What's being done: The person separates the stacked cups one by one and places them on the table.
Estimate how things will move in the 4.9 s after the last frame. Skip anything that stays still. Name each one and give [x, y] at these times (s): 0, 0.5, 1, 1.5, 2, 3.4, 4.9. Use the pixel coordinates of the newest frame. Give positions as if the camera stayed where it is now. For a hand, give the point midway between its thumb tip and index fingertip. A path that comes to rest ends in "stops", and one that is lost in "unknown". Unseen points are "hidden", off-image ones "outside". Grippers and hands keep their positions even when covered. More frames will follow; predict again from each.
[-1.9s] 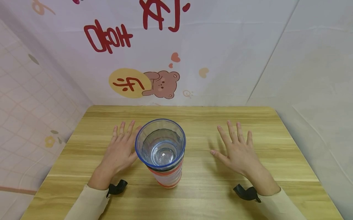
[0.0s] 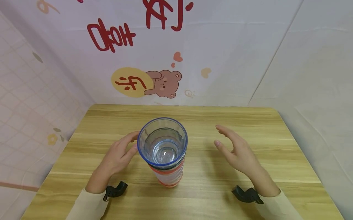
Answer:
left hand: [140, 139] [140, 139] [143, 140] [143, 141] [144, 143] [162, 147] [165, 148]
right hand: [217, 136] [215, 136] [213, 136] [211, 135] [208, 134] [190, 134] [163, 144]

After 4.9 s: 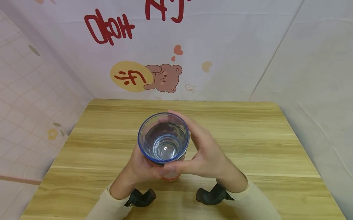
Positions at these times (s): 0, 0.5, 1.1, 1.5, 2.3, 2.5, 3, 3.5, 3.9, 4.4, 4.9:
clear blue cup: [164, 139] [166, 137] [168, 130] [171, 125] [191, 114] [199, 111] [218, 105] [220, 105] [223, 106] [227, 107] [230, 108]
right hand: [164, 140] [165, 136] [168, 128] [172, 122] [191, 111] [197, 109] [216, 103] [220, 101] [223, 103] [229, 105] [232, 106]

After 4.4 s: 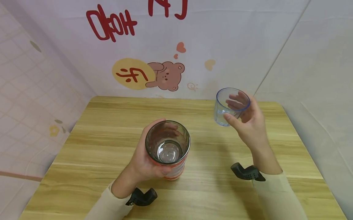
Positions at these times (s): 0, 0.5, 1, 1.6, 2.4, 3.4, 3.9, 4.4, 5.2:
clear blue cup: [231, 106] [234, 109] [237, 109] [238, 111] [239, 114] [243, 113] stops
right hand: [232, 104] [236, 105] [238, 106] [240, 107] [243, 109] [248, 109] [248, 110] [256, 111] [260, 108]

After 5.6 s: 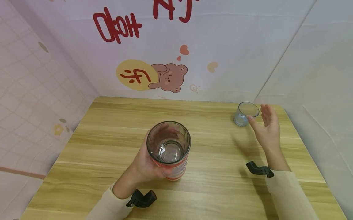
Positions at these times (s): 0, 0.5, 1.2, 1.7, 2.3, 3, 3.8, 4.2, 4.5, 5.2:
right hand: [260, 110] [255, 109] [247, 111] [243, 112] [237, 114] [229, 115] [218, 116] [214, 119] [209, 122] [198, 128]

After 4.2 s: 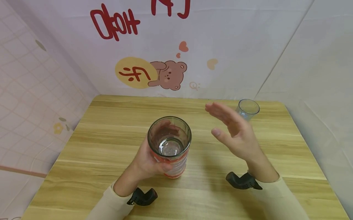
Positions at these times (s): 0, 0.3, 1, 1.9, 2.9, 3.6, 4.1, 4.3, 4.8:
smoky gray cup: [170, 138] [170, 138] [170, 138] [170, 138] [170, 139] [167, 137] [170, 132] [169, 132] [173, 123]
right hand: [213, 116] [209, 120] [197, 126] [180, 135] [172, 139] [169, 138] [171, 131] [170, 130] [178, 121]

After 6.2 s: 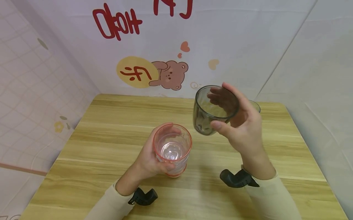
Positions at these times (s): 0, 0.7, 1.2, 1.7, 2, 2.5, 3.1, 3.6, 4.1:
smoky gray cup: [213, 109] [220, 109] [221, 108] [222, 109] [223, 110] [221, 112] [222, 112] stops
right hand: [217, 102] [223, 102] [225, 102] [226, 103] [226, 104] [224, 106] [224, 107] [226, 107] [228, 106]

